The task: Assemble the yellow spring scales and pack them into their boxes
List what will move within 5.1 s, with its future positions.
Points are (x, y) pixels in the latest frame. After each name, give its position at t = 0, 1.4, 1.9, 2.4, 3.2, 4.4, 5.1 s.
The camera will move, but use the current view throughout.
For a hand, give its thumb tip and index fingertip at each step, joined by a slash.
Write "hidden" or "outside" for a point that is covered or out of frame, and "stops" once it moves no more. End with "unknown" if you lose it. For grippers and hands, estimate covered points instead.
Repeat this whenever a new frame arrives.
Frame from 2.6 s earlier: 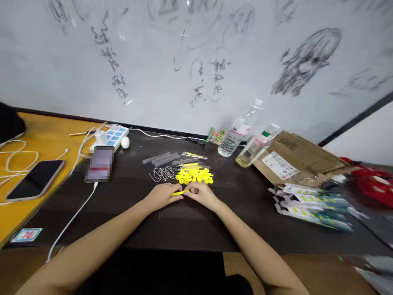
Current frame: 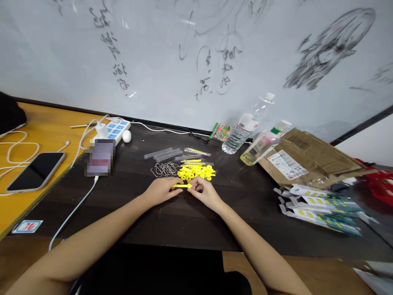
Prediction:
metal wire hook: hidden hidden hidden hidden (169, 169) (191, 184) hidden
left hand: (181, 191)/(182, 185) (181, 190)/(180, 190) (180, 192)/(178, 192) (180, 194)/(179, 193) (181, 194)/(180, 194) (178, 189)/(181, 187) (179, 185)/(180, 188)
right hand: (188, 189)/(188, 185) (187, 188)/(186, 186) (162, 170)/(164, 169) (168, 163)/(166, 165) (172, 171)/(173, 171) (191, 176)/(198, 181) (187, 177)/(193, 182)

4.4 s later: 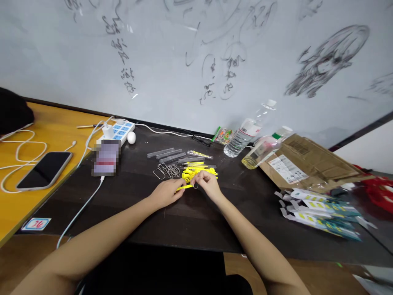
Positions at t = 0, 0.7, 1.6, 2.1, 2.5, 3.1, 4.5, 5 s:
yellow plastic rod with spring: (183, 188) (187, 186) (184, 184) (184, 188) (174, 195) (175, 193) (175, 191) (182, 188)
metal wire hook: (196, 185) hidden (188, 186) (188, 187) stops
left hand: (182, 190)/(185, 189) (184, 186)/(184, 190) (183, 186)/(186, 189) (182, 191)/(180, 195) (187, 189)/(183, 192) (187, 188)/(183, 188) (187, 187)/(181, 190) (187, 190)/(182, 191)
right hand: (196, 178)/(203, 183) (192, 179)/(198, 184) (189, 183)/(193, 184) (187, 190)/(188, 190) stops

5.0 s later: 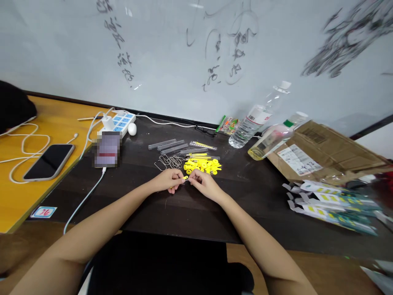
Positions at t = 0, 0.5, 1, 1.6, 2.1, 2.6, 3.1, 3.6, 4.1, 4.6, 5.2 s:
left hand: (187, 181)/(182, 183) (185, 183)/(180, 188) (182, 183)/(182, 189) (183, 179)/(183, 187) (184, 181)/(183, 183) (183, 183)/(183, 185) (183, 182)/(180, 184) (186, 177)/(189, 175) (190, 183)/(186, 181) (190, 181)/(180, 186) (183, 183)/(178, 183)

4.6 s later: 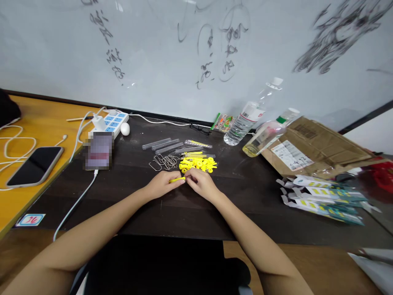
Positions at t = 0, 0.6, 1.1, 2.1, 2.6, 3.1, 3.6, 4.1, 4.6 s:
yellow plastic rod with spring: (177, 179) (178, 181) (186, 161) (175, 178) (166, 173) (168, 171) (169, 174) (171, 175) (172, 175)
yellow round end cap: hidden hidden (180, 154) (174, 190) hidden hidden hidden hidden hidden
metal wire hook: hidden hidden (189, 177) (178, 197) (161, 193) (160, 193) (159, 195) hidden hidden
yellow plastic top stem: hidden hidden hidden hidden hidden (211, 167) (212, 165) (189, 173) (187, 174)
left hand: (184, 181)/(175, 186) (178, 183)/(173, 183) (167, 159)/(160, 146) (178, 167)/(179, 166) (170, 165)/(176, 165) (177, 169)/(178, 166) (179, 173)/(179, 170) (178, 172)/(181, 173) (180, 175)/(182, 172)
right hand: (187, 178)/(185, 179) (183, 181)/(182, 183) (192, 166)/(190, 172) (175, 187)/(176, 184) (215, 165)/(212, 164) (216, 169)/(212, 166) (214, 168)/(214, 166) (190, 174)/(188, 176) (186, 175)/(187, 178)

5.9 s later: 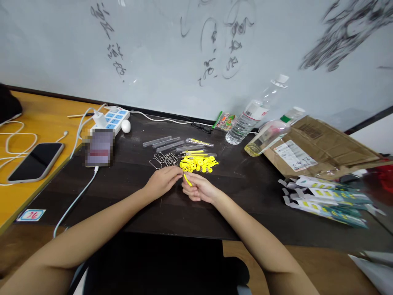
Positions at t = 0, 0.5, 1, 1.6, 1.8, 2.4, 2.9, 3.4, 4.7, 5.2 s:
yellow plastic rod with spring: hidden hidden (171, 178) (166, 188) stops
metal wire hook: hidden hidden (161, 195) (154, 201) (156, 203) (157, 204) (157, 204) (157, 203) (155, 204) (158, 201)
yellow plastic top stem: (187, 180) (184, 176) (190, 175) (193, 173) (191, 171) (188, 171) (188, 171) (188, 169) (190, 173) (187, 172)
clear plastic scale tube: hidden hidden hidden hidden hidden hidden hidden (219, 143) (208, 158) (201, 160)
right hand: (186, 176)/(190, 184) (185, 175)/(187, 181) (185, 176)/(189, 180) (187, 174)/(190, 175) (189, 172)/(188, 172) (204, 158)/(201, 153) (195, 155)/(194, 153) (214, 141)/(217, 137) (210, 156)/(211, 157) (195, 168)/(195, 162)

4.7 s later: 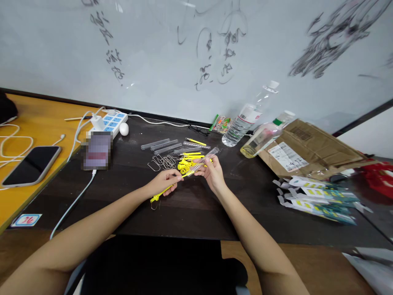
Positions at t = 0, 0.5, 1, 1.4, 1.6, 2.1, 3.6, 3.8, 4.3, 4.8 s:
yellow plastic rod with spring: (165, 190) (165, 188) (168, 189) (170, 189) (171, 189) (175, 181) (193, 174) (191, 178) (194, 173) (194, 174)
yellow round end cap: (156, 197) (157, 196) (160, 197) (163, 196) (164, 197) (166, 190) (184, 181) (182, 186) (185, 180) (186, 181)
metal wire hook: (154, 206) (157, 203) (162, 203) (165, 204) (169, 204) hidden hidden hidden hidden hidden
yellow plastic top stem: (188, 175) (185, 173) (188, 171) (189, 170) (193, 167) (198, 165) (216, 154) (211, 156) (217, 153) (218, 152)
clear plastic scale tube: (205, 160) (199, 162) (200, 161) (199, 162) (197, 164) (199, 165) (212, 157) (209, 158) (216, 154) (215, 155)
left hand: (184, 177)/(182, 181) (177, 174)/(177, 174) (177, 184)/(180, 174) (182, 184)/(184, 171) (184, 181)/(184, 169) (178, 176)/(182, 171) (179, 171)/(173, 181) (179, 175)/(179, 180) (185, 183)/(185, 185) (186, 182)/(187, 188)
right hand: (207, 158)/(208, 159) (193, 170)/(192, 164) (194, 167)/(195, 163) (193, 169)/(193, 164) (191, 170)/(191, 167) (188, 174)/(186, 169) (202, 163)/(200, 163) (201, 164)/(199, 165) (206, 161)/(204, 162) (204, 164)/(201, 163)

